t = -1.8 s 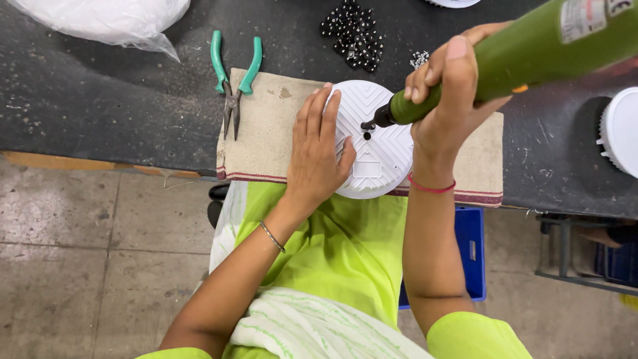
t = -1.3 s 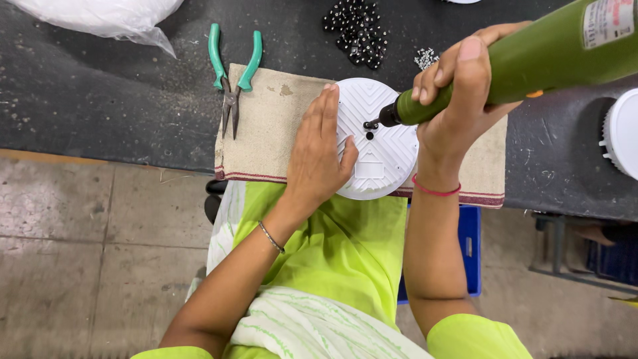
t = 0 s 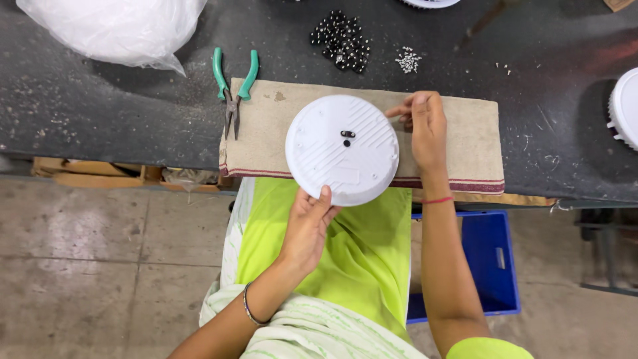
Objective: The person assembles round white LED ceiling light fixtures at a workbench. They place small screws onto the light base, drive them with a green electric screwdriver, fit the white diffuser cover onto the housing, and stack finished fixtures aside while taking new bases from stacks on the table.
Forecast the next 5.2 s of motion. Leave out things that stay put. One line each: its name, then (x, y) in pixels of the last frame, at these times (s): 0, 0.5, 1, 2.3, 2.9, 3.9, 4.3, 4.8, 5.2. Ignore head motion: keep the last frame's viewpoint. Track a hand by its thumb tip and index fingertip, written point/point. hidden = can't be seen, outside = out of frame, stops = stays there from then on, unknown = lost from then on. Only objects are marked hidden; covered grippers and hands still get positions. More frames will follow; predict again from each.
green electric screwdriver: (486, 20) (486, 20) hidden (468, 30) (497, 1) (472, 34) stops
round white light housing: (342, 150) (309, 107) (320, 131) (356, 129) stops
white diffuser disc: hidden hidden hidden outside outside (315, 174) (316, 188) (299, 175) (311, 179)
left hand: (325, 187)/(330, 176) (282, 178)/(298, 157) (272, 164)/(256, 133) (167, 1)/outside (150, 17)/(145, 16) (251, 171)/(249, 144) (260, 182)/(260, 166) (251, 176)/(251, 161) (267, 178)/(264, 160)
right hand: (420, 96)/(409, 104) (421, 98)/(411, 105) (384, 107)/(381, 107) (466, 31)/(467, 21) (441, 56)/(480, 16) (364, 195)/(365, 171) (363, 208)/(361, 184) (363, 212)/(361, 183) (369, 207)/(366, 187)

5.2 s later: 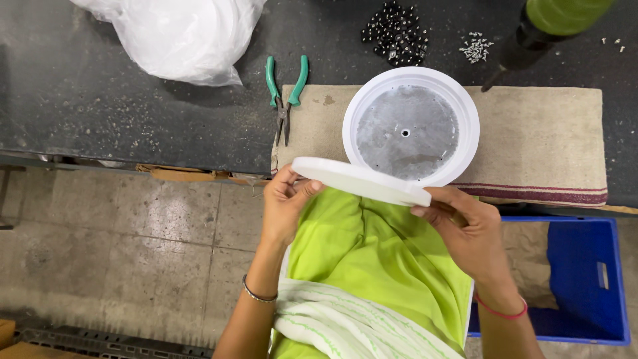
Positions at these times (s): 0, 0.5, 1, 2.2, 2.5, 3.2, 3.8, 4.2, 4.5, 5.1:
round white light housing: (411, 130) (411, 130) (411, 130) (411, 130) (411, 130) (411, 130) (410, 129) (402, 142) (410, 129) (410, 166)
white diffuser disc: (361, 182) (364, 203) (382, 187) (411, 129) (411, 129) (411, 130) (411, 129) (402, 143) (415, 149) hidden
left hand: (318, 181)/(315, 162) (325, 204)/(330, 181) (321, 191)/(323, 165) (357, 149)/(357, 124) (363, 152)/(361, 128) (361, 149)/(362, 128) (368, 105)/(356, 94) (382, 122)/(347, 110) (385, 157)/(354, 100) (385, 188)/(402, 170)
right hand: (423, 212)/(420, 192) (411, 216)/(404, 192) (438, 211)/(442, 188) (470, 145)/(473, 126) (461, 141)/(463, 127) (461, 143)/(463, 128) (475, 135)/(485, 119) (453, 158)/(471, 135) (452, 167)/(503, 117) (436, 184)/(435, 157)

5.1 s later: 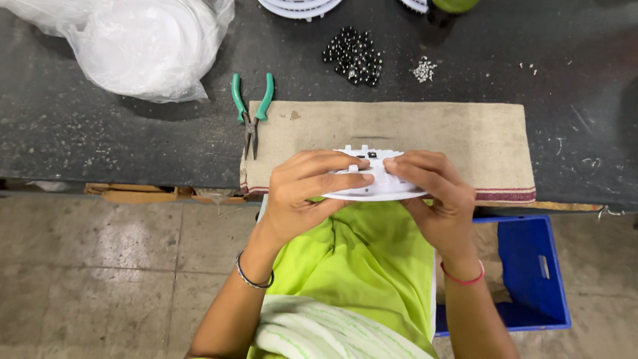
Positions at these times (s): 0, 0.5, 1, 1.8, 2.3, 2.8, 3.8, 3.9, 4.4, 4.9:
round white light housing: (371, 176) (366, 180) (366, 179) (365, 181) (366, 182) (348, 138) (381, 174) (382, 174) (378, 171) (374, 170)
small silver screw: hidden hidden hidden hidden hidden hidden hidden hidden (421, 144) (380, 179)
left hand: (350, 196)/(364, 178) (348, 205)/(362, 188) (349, 204)/(363, 186) (351, 207)/(361, 190) (348, 207)/(362, 190) (331, 155)/(322, 132) (356, 198)/(374, 177) (356, 195)/(372, 174) (359, 191)/(367, 158) (362, 189)/(364, 146)
right hand: (395, 191)/(392, 166) (389, 198)/(391, 173) (388, 199)/(391, 172) (390, 199)/(389, 174) (389, 199)/(389, 173) (362, 169)/(410, 122) (456, 65)/(455, 57) (448, 66)/(454, 61) (435, 133)/(433, 121) (401, 185)/(386, 174)

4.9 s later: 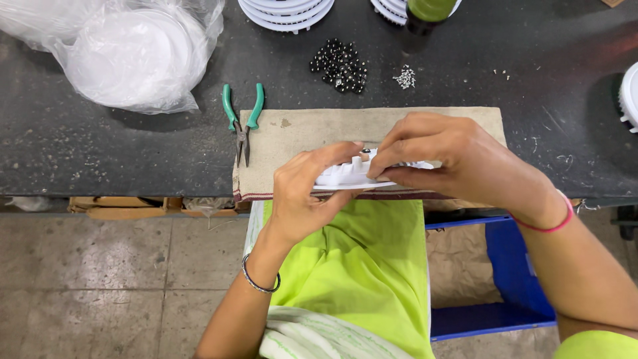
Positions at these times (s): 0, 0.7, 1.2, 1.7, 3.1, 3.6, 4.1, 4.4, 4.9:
green electric screwdriver: (427, 14) (463, 18) (561, 107) (554, 95) (548, 26) (490, 44) stops
round white light housing: (364, 171) (370, 164) (372, 162) (371, 162) (363, 165) (343, 131) (354, 151) (351, 155) (352, 166)
white diffuser disc: hidden hidden hidden hidden hidden (346, 134) (356, 165) (351, 171) (353, 181)
small silver screw: (371, 177) (380, 173) (387, 170) (383, 168) (372, 172) hidden hidden hidden hidden
left hand: (353, 189)/(354, 147) (362, 183)/(366, 165) (361, 180)/(369, 160) (366, 179)/(370, 161) (358, 181)/(359, 147) (305, 154)/(278, 130) (348, 166)/(333, 123) (343, 165)/(332, 140) (337, 179)/(327, 159)
right hand: (391, 183)/(376, 172) outside (585, 82)/(530, 112) (529, 66)/(514, 113) outside/(503, 20) (373, 170)/(380, 140) (378, 170)/(391, 140) (369, 175)/(382, 142) (380, 180)/(380, 155)

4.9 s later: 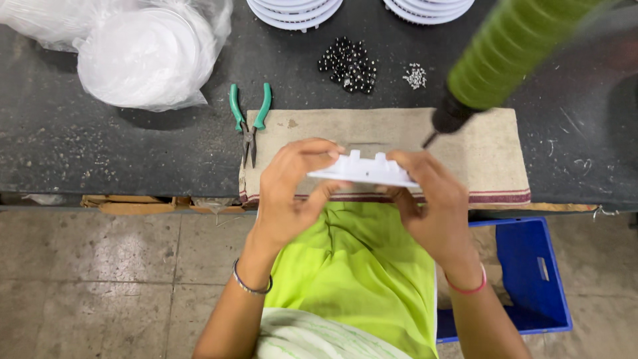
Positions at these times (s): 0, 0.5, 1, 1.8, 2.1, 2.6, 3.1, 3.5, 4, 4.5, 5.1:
green electric screwdriver: (503, 48) (503, 48) (503, 48) (503, 48) (503, 48) (503, 48) (503, 48) (491, 17) outside (589, 179) (578, 150)
round white light housing: (361, 170) (354, 191) (363, 196) (373, 188) (373, 189) (377, 192) (372, 194) (371, 190) (376, 180) stops
small silver screw: hidden hidden hidden (419, 71) (422, 99) (428, 186) (374, 200) (373, 194) (384, 189) (394, 183) (388, 183)
left hand: (344, 183)/(335, 163) (334, 204)/(348, 195) (344, 214)/(358, 204) (349, 204)/(361, 191) (352, 204)/(364, 190) (352, 207)/(362, 197) (355, 207)/(358, 197) (355, 200)/(356, 189) (356, 194)/(371, 173) (363, 195)/(379, 174) (366, 194)/(383, 173)
right hand: (389, 184)/(390, 158) (390, 206)/(380, 176) (384, 231)/(387, 189) (423, 72)/(423, 67) (432, 67)/(435, 62) (450, 189)/(451, 172) (393, 207)/(382, 194) (398, 193)/(386, 182) outside (579, 124)/(557, 153) (603, 101)/(573, 144)

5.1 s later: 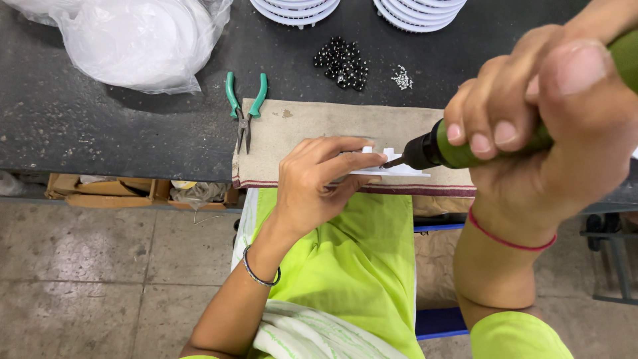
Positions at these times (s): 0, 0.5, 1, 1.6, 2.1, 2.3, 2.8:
green electric screwdriver: (553, 112) (553, 102) (547, 56) (462, 1) outside stops
round white light housing: (371, 164) (371, 157) (370, 160) (355, 153) (400, 190) (446, 162) outside
left hand: (360, 178)/(378, 156) (364, 172)/(370, 139) (361, 178)/(372, 140) (318, 136)/(308, 114) (393, 214)/(416, 215) (408, 207)/(442, 201) (309, 190)/(315, 163)
right hand: (571, 78)/(546, 119) (543, 69)/(538, 82) (530, 9)/(539, 22) (395, 133)/(399, 115) (476, 168)/(425, 157) (503, 181)/(489, 166) outside

